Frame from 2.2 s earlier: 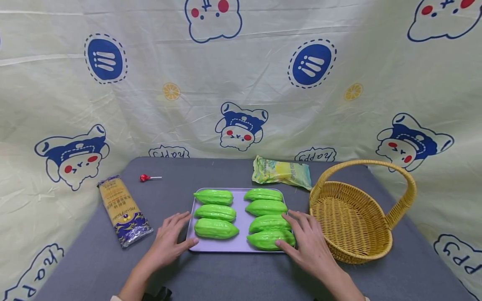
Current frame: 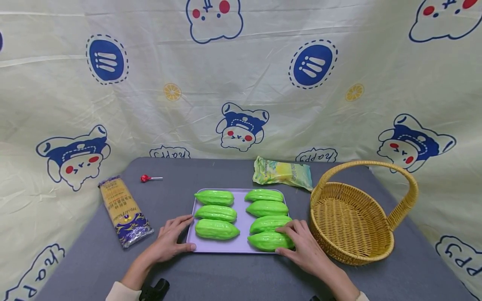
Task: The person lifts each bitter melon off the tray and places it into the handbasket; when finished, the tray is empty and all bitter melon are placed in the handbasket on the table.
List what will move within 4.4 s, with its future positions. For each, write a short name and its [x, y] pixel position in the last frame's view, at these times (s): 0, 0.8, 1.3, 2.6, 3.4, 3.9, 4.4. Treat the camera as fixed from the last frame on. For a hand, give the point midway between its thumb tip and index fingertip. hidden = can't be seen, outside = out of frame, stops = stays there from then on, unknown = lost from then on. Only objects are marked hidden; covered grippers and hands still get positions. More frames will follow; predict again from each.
green bitter melon: [271, 242] [271, 241] [271, 242] [279, 233] [290, 225] [306, 221] [322, 221]
right hand: [282, 239] [282, 239] [282, 238] [289, 232] [304, 224] [318, 221] [334, 222]

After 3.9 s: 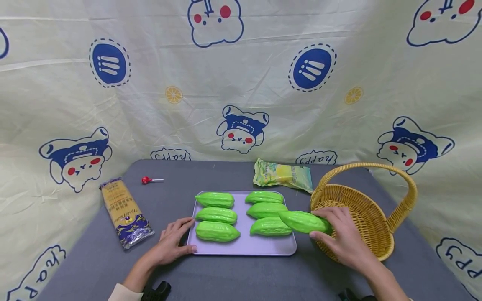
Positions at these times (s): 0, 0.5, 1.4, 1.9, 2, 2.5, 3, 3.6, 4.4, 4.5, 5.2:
green bitter melon: [306, 222] [322, 222] [348, 227] [347, 234] [346, 235] [343, 240] [343, 242] stops
right hand: [319, 223] [334, 223] [357, 228] [356, 235] [356, 235] [353, 240] [352, 242] [350, 241] [351, 242] [351, 241] [352, 235]

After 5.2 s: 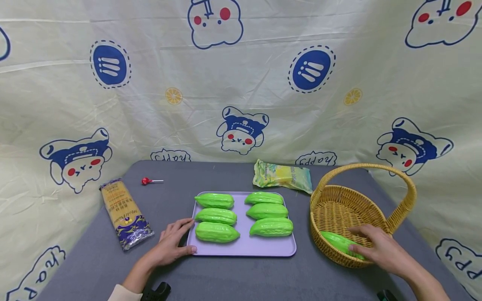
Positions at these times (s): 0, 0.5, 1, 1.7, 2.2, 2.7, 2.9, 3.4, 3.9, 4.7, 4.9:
right hand: [352, 236] [346, 229] [333, 227] [309, 226] [293, 228] [284, 226] [282, 225] [280, 225] [278, 225] [276, 229] [276, 228]

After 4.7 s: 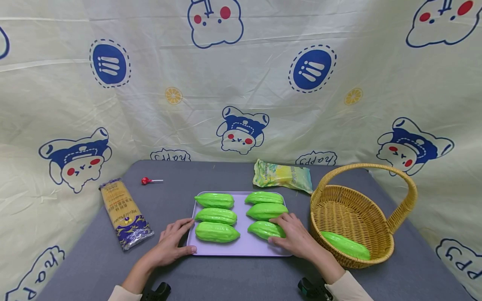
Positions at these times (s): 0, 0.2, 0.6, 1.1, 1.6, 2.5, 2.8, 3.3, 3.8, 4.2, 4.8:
green bitter melon: [269, 231] [269, 231] [269, 231] [273, 226] [283, 222] [311, 219] [321, 219] [338, 219] [347, 222] [349, 224] [349, 229]
right hand: [276, 229] [276, 228] [277, 229] [281, 224] [292, 220] [321, 217] [330, 217] [346, 217] [354, 220] [356, 223] [356, 226]

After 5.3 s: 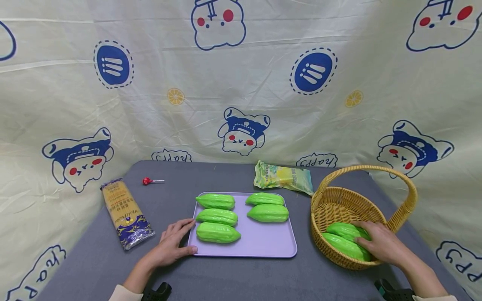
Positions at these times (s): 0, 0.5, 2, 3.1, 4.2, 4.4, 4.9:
right hand: [358, 229] [357, 228] [340, 219] [302, 225] [282, 215] [281, 214] [278, 212]

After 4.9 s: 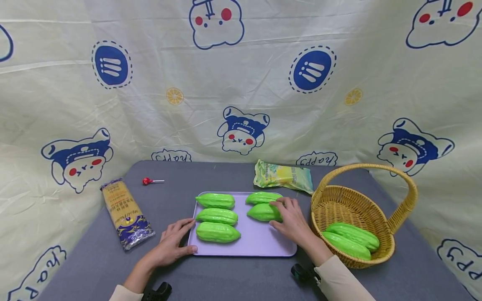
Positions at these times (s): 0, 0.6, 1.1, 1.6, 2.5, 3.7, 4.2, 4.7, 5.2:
green bitter melon: [268, 212] [268, 212] [268, 213] [267, 213] [269, 214] [299, 216] [316, 214] [330, 212] [340, 209]
right hand: [278, 212] [278, 210] [279, 211] [278, 212] [281, 213] [314, 214] [331, 215] [345, 212] [356, 209]

